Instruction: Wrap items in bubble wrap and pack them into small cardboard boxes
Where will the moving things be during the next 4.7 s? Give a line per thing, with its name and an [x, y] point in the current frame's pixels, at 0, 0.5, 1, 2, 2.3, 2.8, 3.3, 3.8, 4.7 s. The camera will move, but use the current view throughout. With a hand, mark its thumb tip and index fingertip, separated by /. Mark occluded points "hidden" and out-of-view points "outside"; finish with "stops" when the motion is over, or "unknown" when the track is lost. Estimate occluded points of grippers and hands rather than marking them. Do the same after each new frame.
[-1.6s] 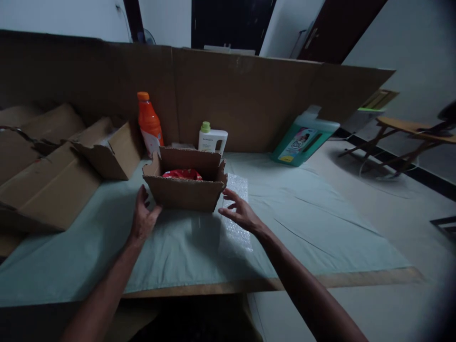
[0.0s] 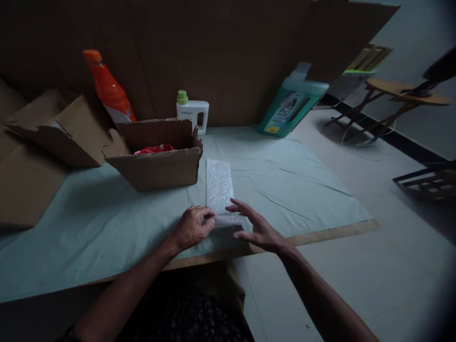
long bubble wrap strip: [221, 195] [218, 200] [217, 196] [213, 215] [214, 214] [217, 220] [211, 221] [210, 235] hidden
left hand: [212, 219]/[216, 218] [208, 219]/[208, 198] [212, 223]/[212, 209] [206, 236]/[211, 223] [205, 225]/[207, 214] [206, 221]/[207, 210] [211, 233]/[212, 221] [202, 246]/[206, 238] [138, 178]/[123, 154]
right hand: [235, 231]/[230, 202] [231, 220]/[234, 202] [231, 229]/[224, 224] [225, 237]/[218, 228] [223, 239]/[219, 225] [223, 237]/[222, 222] [221, 230]/[220, 226] [211, 240]/[213, 231] unknown

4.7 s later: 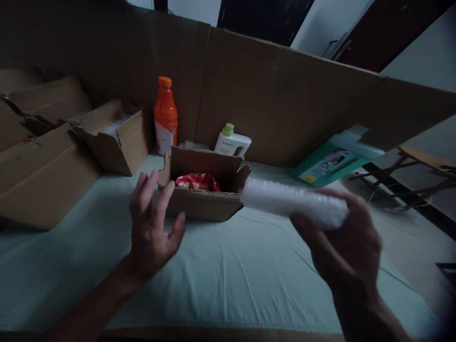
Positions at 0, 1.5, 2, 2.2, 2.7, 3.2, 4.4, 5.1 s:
open cardboard box with red packet: [202, 190] [240, 199] [86, 194] [71, 191] [71, 181] [58, 178] stops
long bubble wrap strip: hidden [119, 166] [119, 166] [119, 166] [119, 166] [119, 166] [98, 156] [197, 144]
left hand: [181, 217]/[180, 192] [201, 234]/[180, 198] [96, 250]/[56, 238] [105, 254]/[71, 243] [103, 246]/[82, 232] [140, 204]/[148, 195] [158, 196]/[164, 194] [158, 198]/[164, 195]

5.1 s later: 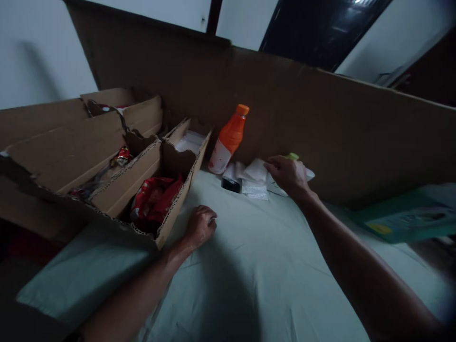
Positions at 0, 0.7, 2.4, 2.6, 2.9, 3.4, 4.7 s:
bubble wrap piece: [190, 143] [188, 141] hidden hidden [254, 172] [254, 172] hidden
folded bubble wrap piece: hidden hidden hidden hidden [206, 94] [233, 167] hidden
right hand: [264, 160]/[264, 161] [195, 130]/[195, 130] unknown

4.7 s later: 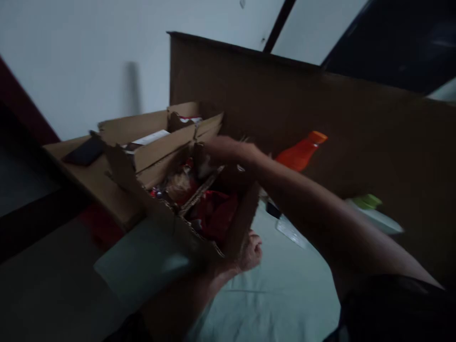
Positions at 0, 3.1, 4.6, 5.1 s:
right hand: [212, 161]/[206, 159] [247, 79]/[246, 99] unknown

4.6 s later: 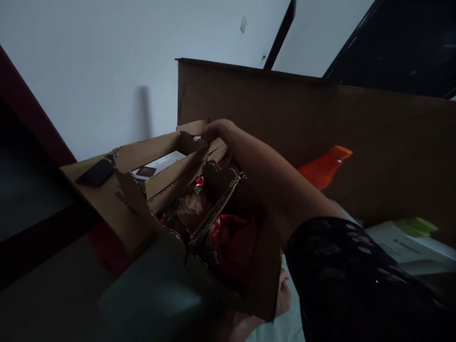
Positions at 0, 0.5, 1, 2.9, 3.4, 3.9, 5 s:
open cardboard box with red packet: [235, 247] [235, 247] [235, 247] [235, 247] [235, 247] [235, 247] outside
clear bubble wrap strip: hidden [197, 138] [224, 107] outside outside outside outside

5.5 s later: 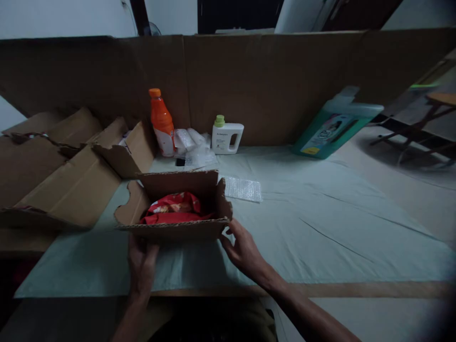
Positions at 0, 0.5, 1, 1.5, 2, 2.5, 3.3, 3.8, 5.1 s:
open cardboard box with red packet: [176, 209] [203, 194] [203, 196] [203, 185] [197, 182] stops
clear bubble wrap strip: [241, 189] [241, 189] [261, 195] [263, 203] [250, 198] [196, 256] [200, 264] [203, 265] [197, 254]
left hand: [159, 235]/[148, 222] [180, 231]/[168, 217] [180, 232]/[169, 219] [183, 210]/[174, 198] [177, 231]/[164, 215] [194, 252]/[189, 236] [202, 241]/[207, 223] [185, 205]/[185, 198] [177, 310]/[190, 282]
right hand: [224, 237]/[214, 218] [249, 211]/[240, 201] [263, 209]/[260, 208] [227, 208]/[226, 200] [259, 212]/[259, 217] [197, 292]/[197, 285] [213, 223]/[209, 212] [213, 215]/[214, 211] [219, 289]/[214, 288]

